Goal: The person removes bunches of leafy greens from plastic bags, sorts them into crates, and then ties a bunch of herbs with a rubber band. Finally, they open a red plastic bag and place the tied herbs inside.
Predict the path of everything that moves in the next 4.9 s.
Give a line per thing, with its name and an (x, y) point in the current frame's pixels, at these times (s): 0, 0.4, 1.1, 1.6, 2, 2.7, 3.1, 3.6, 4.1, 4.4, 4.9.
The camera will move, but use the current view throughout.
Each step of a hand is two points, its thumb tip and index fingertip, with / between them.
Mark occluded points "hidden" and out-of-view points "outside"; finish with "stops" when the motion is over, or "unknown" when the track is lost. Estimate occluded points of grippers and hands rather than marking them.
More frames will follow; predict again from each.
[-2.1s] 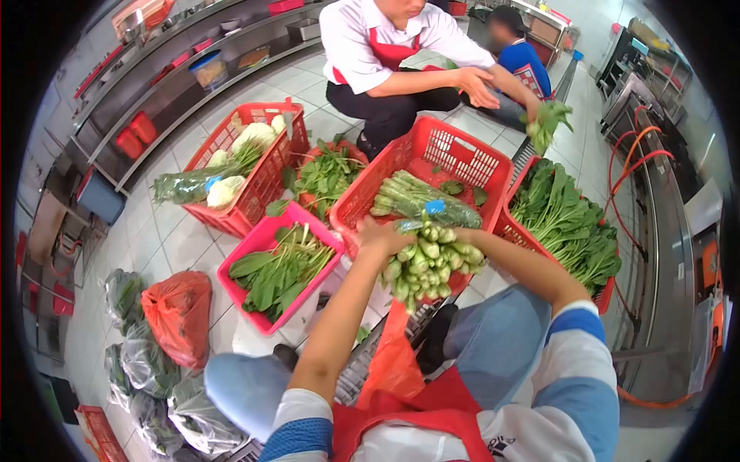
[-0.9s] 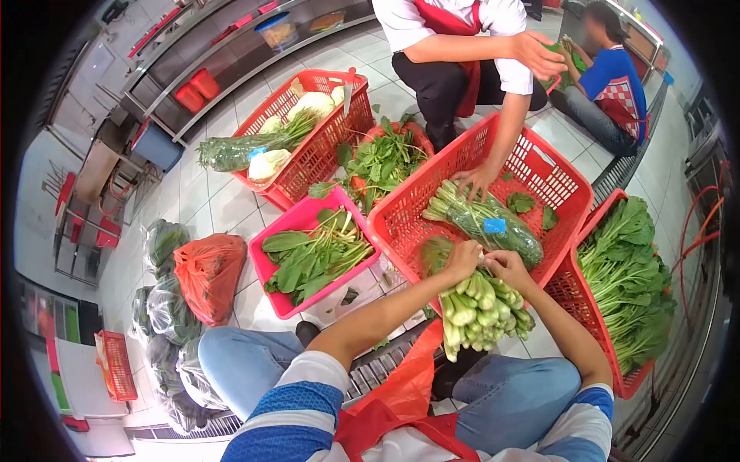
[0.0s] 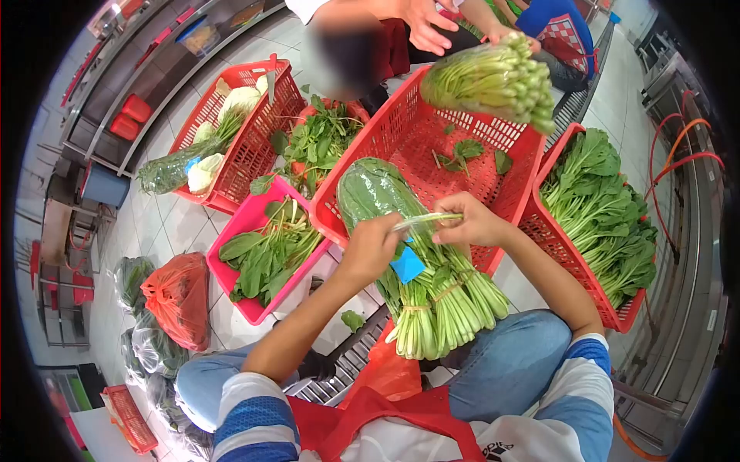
large bundle of leafy greens: (416, 266) (410, 265) (428, 210) (448, 219) (464, 200) (455, 222) (440, 219) (433, 196) (434, 228) (451, 234) (443, 223)
clear plastic wrapper: (379, 202) (373, 194) (314, 132) (383, 195) (397, 158) (414, 194) (390, 179) (238, 171) (198, 251) (328, 249) (317, 241)
left hand: (401, 225)/(402, 224) (372, 186)/(373, 198) (319, 67)/(318, 73) (362, 190)/(354, 186) (390, 158)/(385, 154) (402, 192)/(408, 170) (385, 162)/(385, 158) (200, 153)/(209, 155) (181, 247)/(196, 232) (251, 256)/(283, 238) (311, 287)/(326, 251)
right hand: (433, 239)/(444, 236) (409, 285)/(424, 223) (472, 223)/(440, 157) (462, 203)/(461, 197) (480, 202)/(474, 175) (443, 220)/(436, 212) (452, 237)/(438, 222) (501, 213)/(487, 183) (440, 200)/(444, 200) (442, 227)/(445, 219) (317, 261)/(308, 240)

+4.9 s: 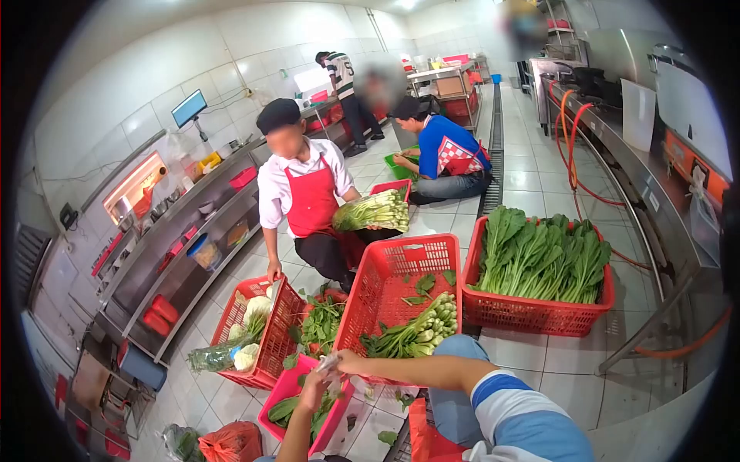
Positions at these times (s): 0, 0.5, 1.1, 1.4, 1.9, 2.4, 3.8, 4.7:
clear plastic wrapper: (330, 365) (299, 251) (329, 310) stops
small bunch of leafy greens: hidden hidden hidden hidden (401, 324) (286, 358) (285, 354) (297, 372)
left hand: (326, 373)/(331, 360) (299, 403)/(298, 393) (291, 417)/(290, 409) (307, 418)/(306, 410) (306, 414)/(306, 404) (300, 352)/(290, 343) (294, 355)/(278, 347) (302, 353)/(291, 346)
right hand: (329, 368)/(322, 360) (290, 244)/(293, 233) (368, 324)/(364, 326) (415, 325)/(413, 325) (397, 314)/(406, 318) (293, 344)/(296, 353) (290, 351)/(290, 352) (292, 353)/(292, 355)

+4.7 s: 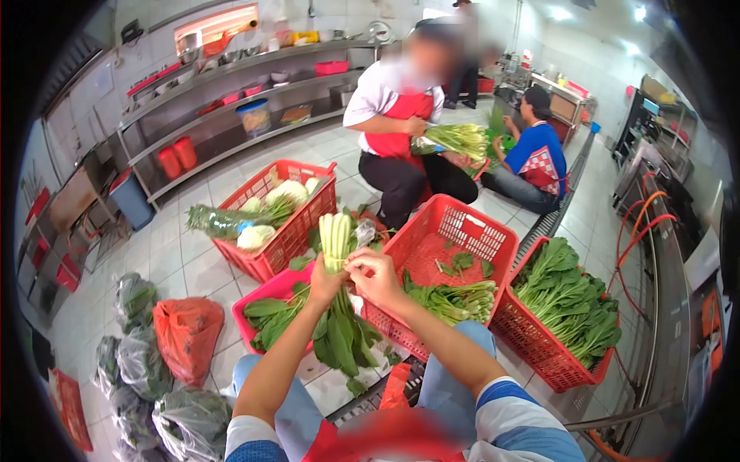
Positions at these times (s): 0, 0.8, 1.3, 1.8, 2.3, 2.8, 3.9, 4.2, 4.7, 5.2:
small bunch of leafy greens: (338, 289) (325, 339) (342, 361) (341, 337) (341, 330) (351, 331) (359, 325) (354, 320) (354, 323) (359, 339)
left hand: (351, 269)/(338, 255) (333, 308)/(323, 293) (354, 341)/(346, 326) (356, 306)/(342, 288) (352, 302)/(337, 284) (363, 324)/(354, 294) (363, 304)/(348, 285) (359, 295)/(340, 277) (363, 306)/(348, 280) (359, 305)/(364, 283)
right hand: (353, 267)/(353, 269) (505, 122)/(508, 120) (523, 125)/(537, 117) (452, 193)/(449, 166) (359, 300)/(363, 294) (377, 270)/(378, 264) (360, 300)/(359, 295) (361, 298)/(358, 284) (371, 293)/(372, 289) (386, 270)/(386, 266)

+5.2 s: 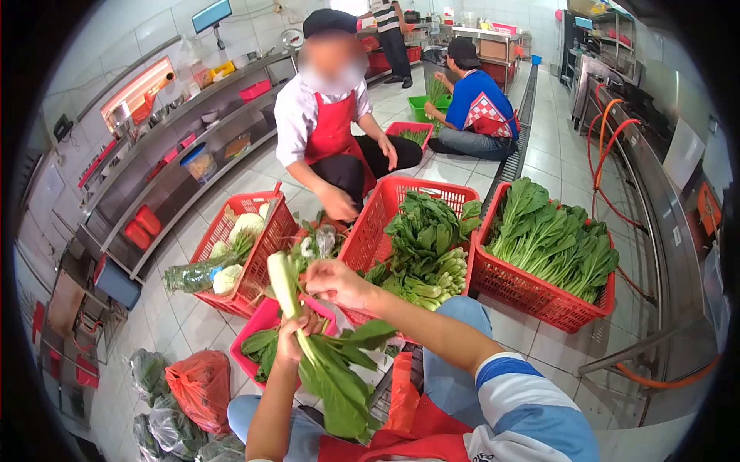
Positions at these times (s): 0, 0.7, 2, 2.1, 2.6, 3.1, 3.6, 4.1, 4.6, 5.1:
small bunch of leafy greens: (314, 352) (283, 338) (278, 334) (265, 335) (251, 340) (263, 332) (271, 337) (287, 332) (293, 335) (299, 331)
left hand: (302, 321)/(303, 299) (237, 305)/(245, 301) (229, 300)/(234, 296) (220, 301)/(227, 296) (207, 312)/(215, 309) (234, 304)/(246, 305) (242, 304)/(251, 304) (288, 306)/(282, 297) (278, 303)/(278, 299) (288, 303)/(289, 301)
right hand: (313, 282)/(312, 278) (343, 253)/(339, 251) (343, 274)/(343, 275) (347, 264)/(348, 264) (305, 240)/(310, 230) (325, 306)/(320, 303) (324, 314)/(317, 310) (275, 296)/(271, 296) (297, 282)/(291, 285) (304, 273)/(297, 277)

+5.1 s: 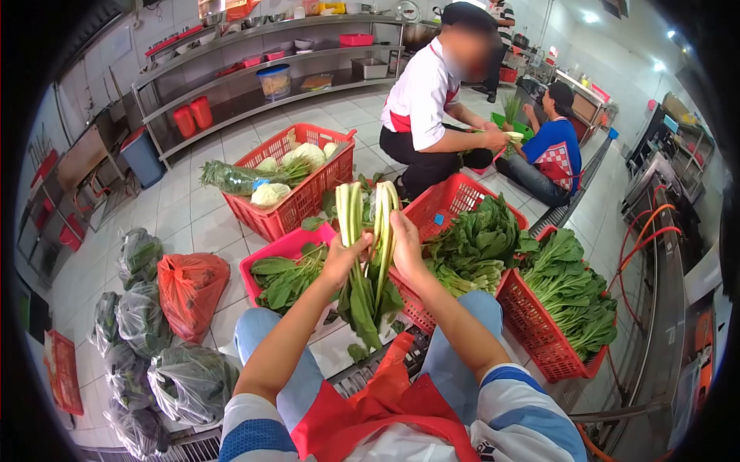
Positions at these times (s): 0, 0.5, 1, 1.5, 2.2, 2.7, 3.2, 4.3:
small bunch of leafy greens: (364, 266) (337, 261) (328, 256) (326, 256) (356, 269) (318, 247) (325, 260) (322, 292)
left hand: (371, 235)/(368, 233) (347, 217)/(344, 219) (332, 214)/(337, 210) (328, 224)/(340, 221) (363, 235)/(374, 234) (310, 207)/(312, 202) (334, 224)/(332, 217) (329, 292)/(328, 284)
right hand: (397, 214)/(384, 215) (421, 184)/(405, 182) (433, 171)/(412, 172) (466, 171)/(437, 168) (366, 215)/(370, 218) (405, 194)/(400, 186) (400, 201)/(397, 194) (412, 241)/(411, 241)

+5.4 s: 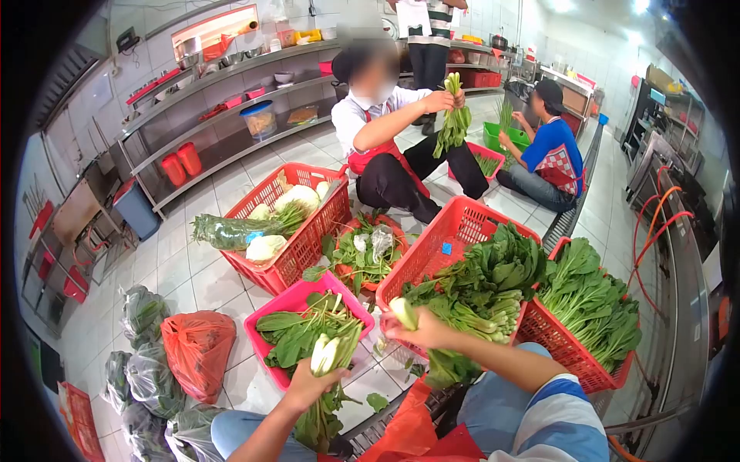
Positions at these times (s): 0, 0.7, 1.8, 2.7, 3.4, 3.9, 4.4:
small bunch of leafy greens: (321, 387) (352, 391) (290, 343) (244, 336) (239, 329) (243, 338) (258, 353)
white plastic bag: (413, 14) (413, 14) (413, 14) (413, 14) (238, 125) (320, 171) (417, 278)
left hand: (347, 373)/(342, 371) (377, 374)/(370, 366) (280, 307)/(285, 306) (246, 313)/(251, 316) (245, 325)/(247, 322) (239, 339)/(238, 335) (255, 338)/(254, 336)
right hand: (391, 334)/(387, 322) (386, 347)/(387, 340) (259, 252)/(260, 226) (329, 103)/(375, 82) (255, 124)/(292, 87) (370, 156)/(365, 142) (438, 254)/(437, 253)

